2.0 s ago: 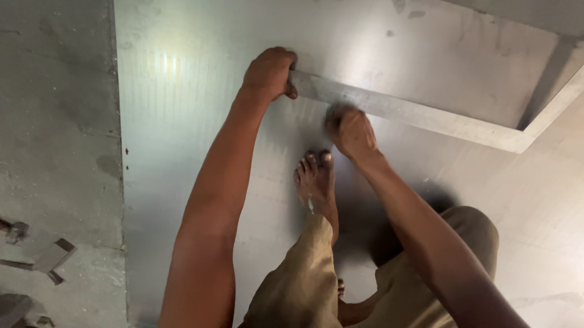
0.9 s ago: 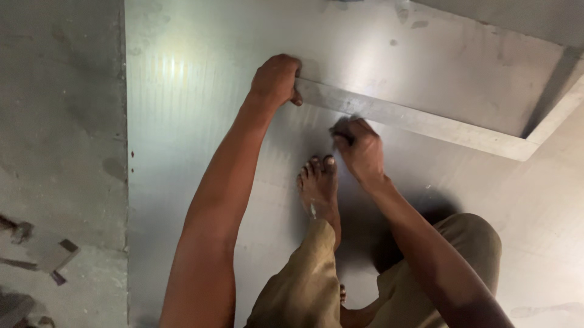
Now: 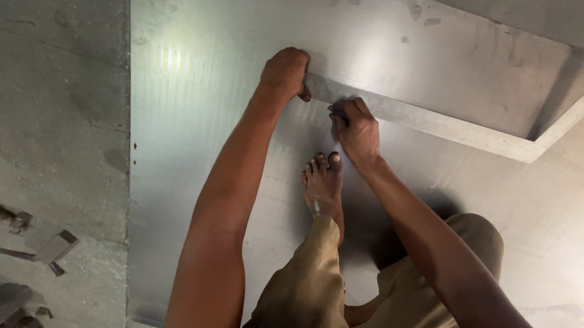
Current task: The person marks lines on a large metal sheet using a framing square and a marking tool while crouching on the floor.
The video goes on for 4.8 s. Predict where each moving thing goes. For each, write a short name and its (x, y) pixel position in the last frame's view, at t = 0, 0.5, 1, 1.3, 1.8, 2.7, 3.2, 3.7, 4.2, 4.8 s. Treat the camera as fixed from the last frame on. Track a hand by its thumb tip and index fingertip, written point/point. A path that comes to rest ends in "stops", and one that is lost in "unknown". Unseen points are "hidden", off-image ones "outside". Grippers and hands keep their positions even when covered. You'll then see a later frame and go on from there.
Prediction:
steel L-shaped framing square: (449, 128) (449, 129) (451, 128) (449, 128) (448, 126) (280, 105) (228, 72) (253, 75) (249, 83) (273, 81)
small metal marking tool: (335, 109) (332, 110) (329, 108) (332, 108) (332, 110) (423, 112) (292, 110) (296, 111) (289, 117) (250, 120)
left hand: (305, 100)/(301, 72) (305, 101)/(299, 74) (306, 101)/(298, 75) (305, 103)/(298, 77) (305, 100)/(299, 74) (10, 53)/outside (52, 55)/(32, 19) (126, 57)/(120, 19) (113, 65)/(98, 25) (129, 59)/(125, 25)
right hand: (333, 117)/(336, 112) (330, 114)/(334, 109) (330, 111)/(332, 107) (332, 109)/(331, 106) (329, 111)/(332, 106) (425, 109)/(420, 106) (295, 108)/(298, 104) (298, 111)/(305, 108) (291, 119)/(293, 116) (250, 125)/(248, 112)

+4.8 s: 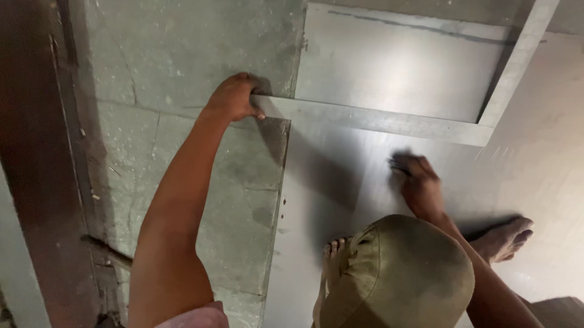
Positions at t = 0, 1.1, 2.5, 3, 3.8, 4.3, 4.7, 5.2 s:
small metal marking tool: (394, 164) (313, 128) (319, 158) (313, 127) (306, 126) (308, 124) (308, 126) (326, 171)
right hand: (393, 169)/(393, 157) (317, 132)/(317, 130) (313, 165)/(312, 156) (313, 131)/(315, 127) (304, 132)/(310, 126) (311, 130)/(314, 127) (306, 132)/(313, 127) (325, 170)/(331, 166)

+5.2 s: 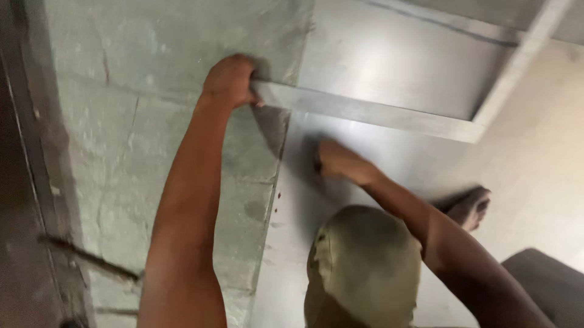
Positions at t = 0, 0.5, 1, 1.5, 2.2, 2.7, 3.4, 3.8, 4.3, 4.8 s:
steel L-shaped framing square: (394, 116) (372, 111) (493, 112) outside outside outside outside outside outside outside
small metal marking tool: (318, 162) outside outside outside hidden hidden hidden hidden hidden outside
left hand: (257, 107)/(250, 78) (243, 95)/(239, 66) (401, 134)/(398, 112) outside outside outside outside outside outside outside
right hand: (318, 161)/(323, 157) outside outside outside outside outside outside outside outside outside

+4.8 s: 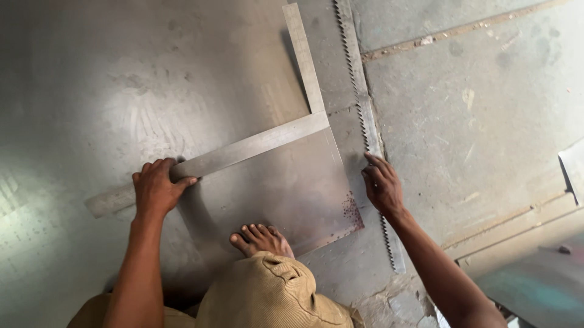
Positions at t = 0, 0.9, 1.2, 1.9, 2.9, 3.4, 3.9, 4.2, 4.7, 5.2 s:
steel L-shaped framing square: (260, 143) (267, 144) (267, 145) (266, 147) (266, 147) (265, 146) (231, 162) (227, 169) (229, 171) (231, 165)
small metal marking tool: (367, 170) (333, 171) (332, 155) (322, 138) (322, 140) (326, 156) (290, 161) (282, 166) (287, 163) (291, 162)
left hand: (199, 181)/(176, 163) (202, 185)/(182, 169) (201, 186)/(182, 169) (202, 187)/(183, 170) (201, 188)/(180, 170) (201, 184)/(181, 168) (106, 228)/(69, 218) (99, 239)/(71, 226) (107, 238)/(74, 225) (117, 226)/(94, 208)
right hand: (366, 173)/(367, 170) (331, 174)/(331, 167) (332, 157)/(331, 150) (321, 141)/(322, 134) (318, 143)/(320, 138) (320, 160)/(323, 162) (292, 160)/(293, 156) (284, 166)/(285, 165) (288, 164)/(290, 163) (292, 163)/(293, 161)

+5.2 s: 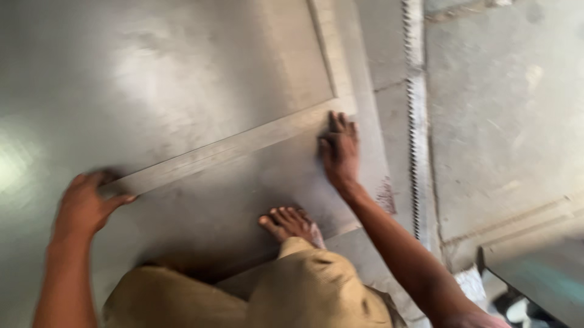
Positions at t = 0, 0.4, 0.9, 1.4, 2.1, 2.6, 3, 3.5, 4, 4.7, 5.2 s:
steel L-shaped framing square: (255, 138) (281, 124) (274, 129) stops
small metal marking tool: (324, 139) (297, 169) (202, 173) (204, 171) (207, 168) (202, 174) (196, 173) (201, 173) (204, 172) (187, 176) (200, 183)
left hand: (134, 198)/(108, 178) (141, 193)/(119, 173) (148, 192)/(126, 174) stops
right hand: (325, 141)/(327, 139) (297, 171)/(291, 165) (204, 176)/(201, 170) (239, 176)/(240, 172) (214, 170)/(215, 169) (205, 179)/(202, 173) (201, 175)/(204, 174) (202, 180)/(201, 172) (207, 180)/(206, 180) (189, 179)/(192, 176) (205, 191)/(206, 186)

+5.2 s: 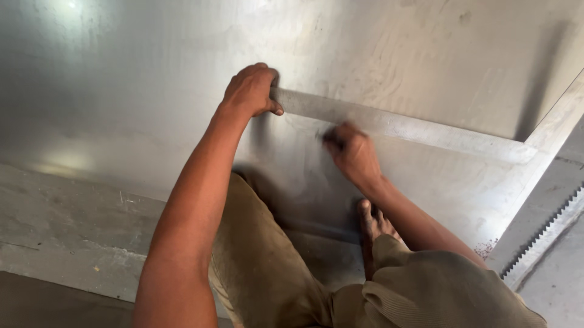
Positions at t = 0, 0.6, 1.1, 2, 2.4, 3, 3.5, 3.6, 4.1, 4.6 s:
steel L-shaped framing square: (433, 134) (431, 136) (432, 140) (233, 91) (233, 91) (235, 95) (263, 96) (259, 95) (245, 92) (244, 91)
small metal marking tool: (327, 138) (328, 128) (327, 133) (284, 126) (286, 124) (287, 129) (252, 147) (236, 136) (161, 88) hidden
left hand: (281, 117)/(273, 90) (279, 120)/(271, 92) (282, 113)/(278, 90) (92, 76)/(79, 46) (108, 74)/(93, 42) (97, 79)/(84, 51) (108, 75)/(101, 49) stops
right hand: (326, 148)/(329, 144) (328, 130)/(331, 129) (331, 127)/(334, 126) (286, 129)/(293, 128) (288, 130)/(298, 124) (289, 133)/(290, 132) (250, 147)/(252, 140) (231, 137)/(234, 129) (161, 93)/(163, 88) (182, 120)/(186, 118)

